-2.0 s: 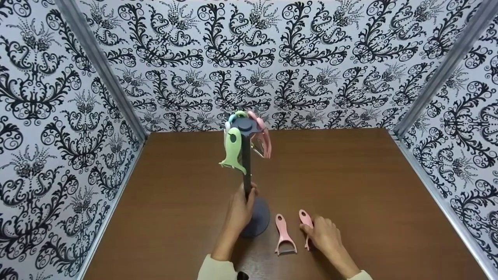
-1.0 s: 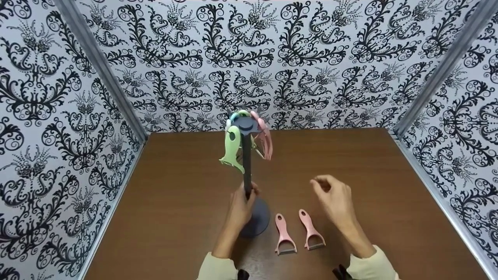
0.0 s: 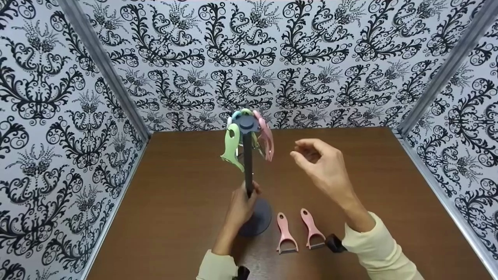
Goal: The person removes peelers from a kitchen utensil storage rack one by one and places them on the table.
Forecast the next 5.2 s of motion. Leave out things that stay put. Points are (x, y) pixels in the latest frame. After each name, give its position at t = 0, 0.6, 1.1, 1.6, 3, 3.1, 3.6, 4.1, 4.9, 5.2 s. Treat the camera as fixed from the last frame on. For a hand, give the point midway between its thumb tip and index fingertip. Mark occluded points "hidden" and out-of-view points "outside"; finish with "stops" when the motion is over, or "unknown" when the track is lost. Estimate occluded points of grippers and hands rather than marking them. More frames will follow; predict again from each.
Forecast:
pink peeler: (268, 140) (268, 140) (268, 140) (267, 142) (267, 149) (267, 149) (273, 151) (282, 152) (285, 150) (287, 149)
right hand: (296, 152) (285, 145) (278, 145) (270, 144) (263, 156) (264, 156) (271, 158) (275, 156) (279, 153) (281, 151)

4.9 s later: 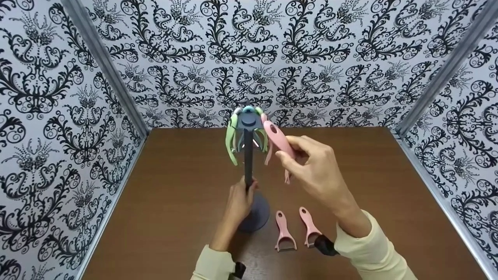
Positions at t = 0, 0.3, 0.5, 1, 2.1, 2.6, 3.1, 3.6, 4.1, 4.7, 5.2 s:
pink peeler: (286, 149) (288, 147) (292, 147) (305, 146) (329, 159) (335, 169) (343, 181) (344, 197) (342, 208) (339, 214) (337, 217)
right hand: (281, 151) (283, 149) (286, 148) (298, 148) (322, 161) (330, 171) (338, 182) (340, 197) (338, 208) (335, 214) (332, 217)

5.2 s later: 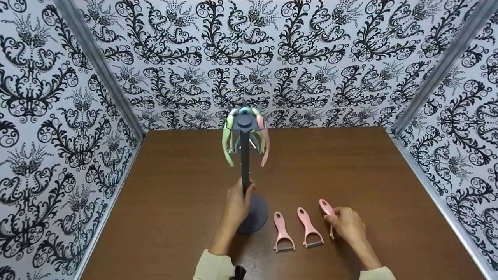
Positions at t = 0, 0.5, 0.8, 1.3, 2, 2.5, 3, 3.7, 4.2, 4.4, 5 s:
right hand: (330, 217) (329, 219) (329, 220) (330, 219) (333, 209) (328, 198) (323, 189) (311, 174) (302, 163) (295, 159) (276, 152)

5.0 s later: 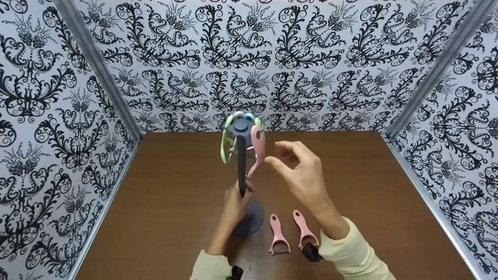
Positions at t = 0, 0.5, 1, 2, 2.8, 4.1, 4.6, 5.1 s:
pink peeler: (259, 149) (257, 150) (258, 150) (257, 153) (269, 157) (301, 153) (330, 155) (350, 162)
right hand: (272, 154) (259, 152) (255, 154) (252, 157) (264, 163) (296, 158) (325, 159) (345, 165)

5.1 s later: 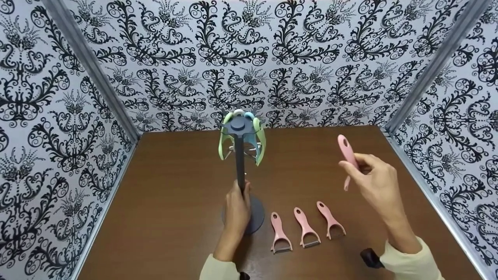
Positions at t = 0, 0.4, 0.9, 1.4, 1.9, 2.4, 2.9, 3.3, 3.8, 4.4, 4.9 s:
pink peeler: (351, 159) (362, 164) (375, 174) (373, 181) (367, 190) (360, 198) (354, 203) (353, 206) (350, 208) stops
right hand: (345, 163) (360, 169) (371, 176) (370, 184) (364, 194) (358, 201) (352, 208) (351, 211) stops

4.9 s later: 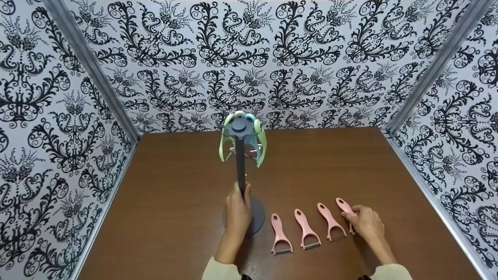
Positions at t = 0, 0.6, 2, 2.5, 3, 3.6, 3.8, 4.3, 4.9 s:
pink peeler: (350, 214) (352, 225) stops
light green peeler: (261, 141) (261, 141) (261, 141) (261, 141) (261, 141) (261, 141) (261, 141) (257, 153) (255, 158)
right hand: (349, 213) (350, 205) (316, 175) (305, 165) (287, 159) (265, 153) (260, 154) (255, 157) (254, 162)

